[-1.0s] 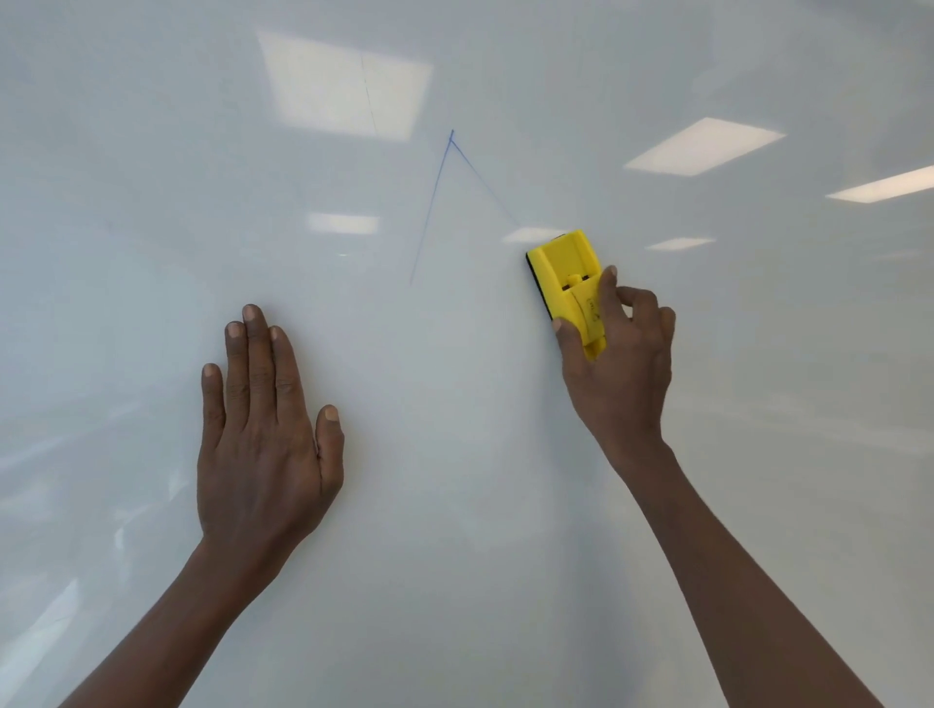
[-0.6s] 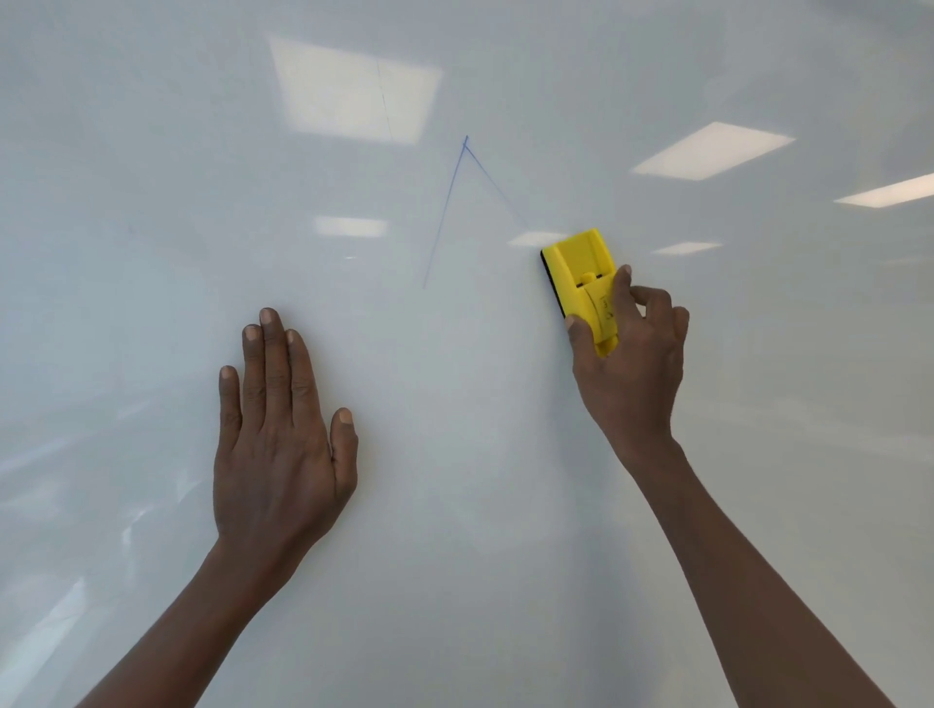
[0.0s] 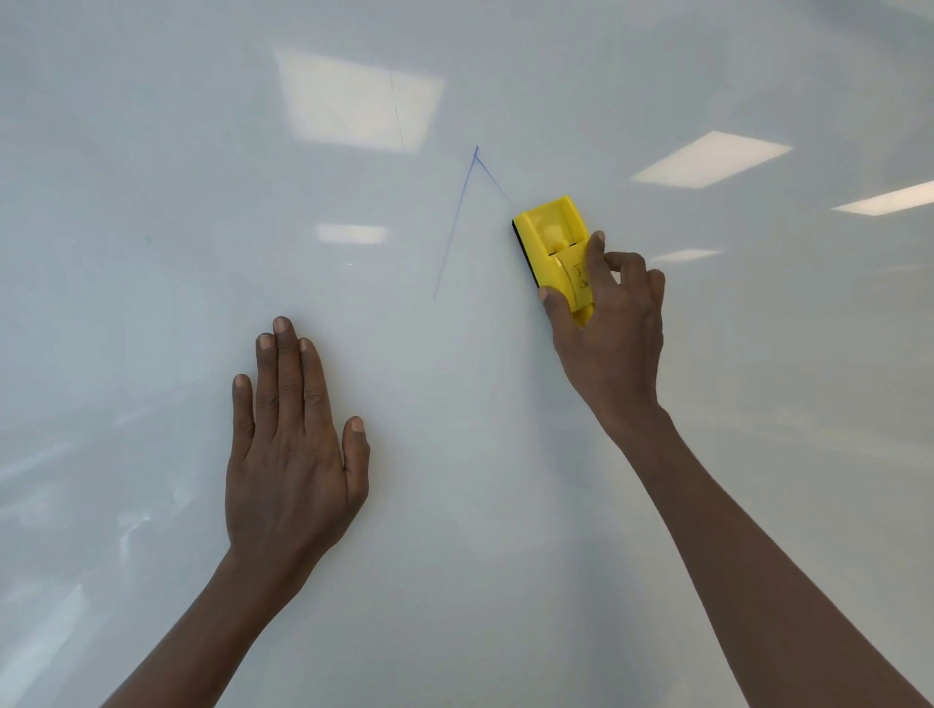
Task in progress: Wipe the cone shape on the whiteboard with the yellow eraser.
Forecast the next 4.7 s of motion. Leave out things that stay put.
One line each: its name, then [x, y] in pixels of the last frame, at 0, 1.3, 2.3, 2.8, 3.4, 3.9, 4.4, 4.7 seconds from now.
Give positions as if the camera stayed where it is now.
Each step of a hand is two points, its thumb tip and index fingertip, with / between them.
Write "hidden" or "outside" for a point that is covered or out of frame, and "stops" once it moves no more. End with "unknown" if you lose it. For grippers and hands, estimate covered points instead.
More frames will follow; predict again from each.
yellow whiteboard eraser: [562, 260] [530, 215] [465, 215] [455, 256] [470, 301] [429, 308] [413, 446] [413, 512]
left hand: [343, 412]/[290, 337] [341, 414]/[289, 340] [344, 412]/[291, 338] [343, 415]/[291, 340] [343, 416]/[291, 341] [347, 414]/[295, 340] [331, 493]/[294, 419] [318, 543]/[282, 468]
right hand: [551, 289]/[600, 236] [523, 243]/[574, 187] [463, 250]/[508, 184] [456, 296]/[495, 231] [470, 341]/[506, 278] [428, 349]/[466, 286] [427, 486]/[442, 415] [431, 550]/[440, 482]

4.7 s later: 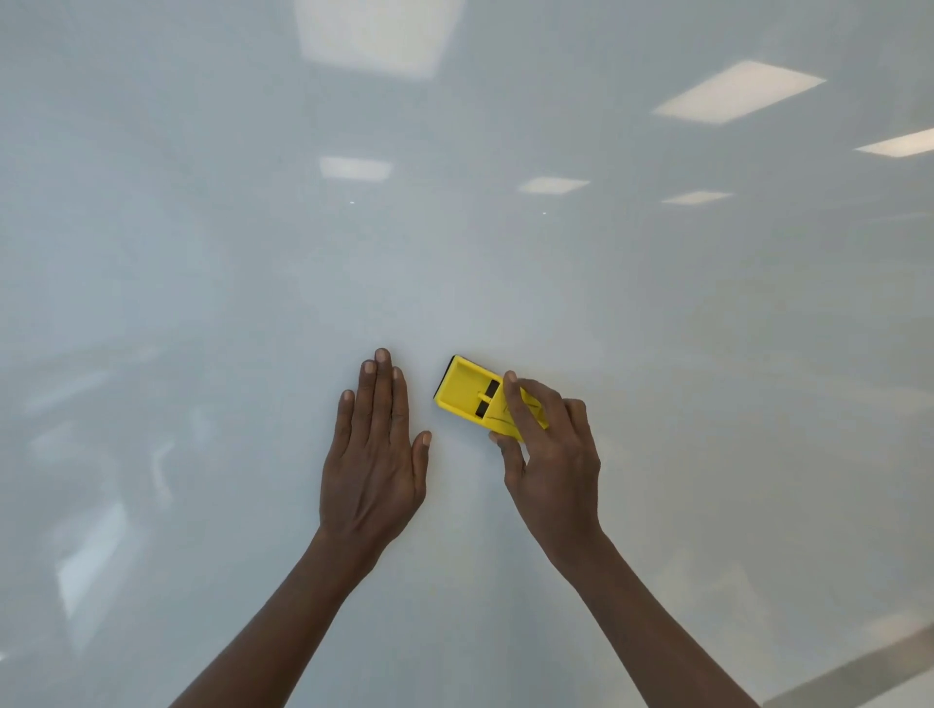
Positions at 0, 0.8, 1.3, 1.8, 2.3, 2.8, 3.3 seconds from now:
yellow whiteboard eraser: [490, 400] [477, 550] outside outside outside outside outside
left hand: [413, 424]/[385, 363] [391, 609]/[365, 545] outside/[289, 685] outside outside outside outside
right hand: [504, 430]/[515, 375] [493, 584]/[500, 520] outside/[438, 697] outside outside outside outside

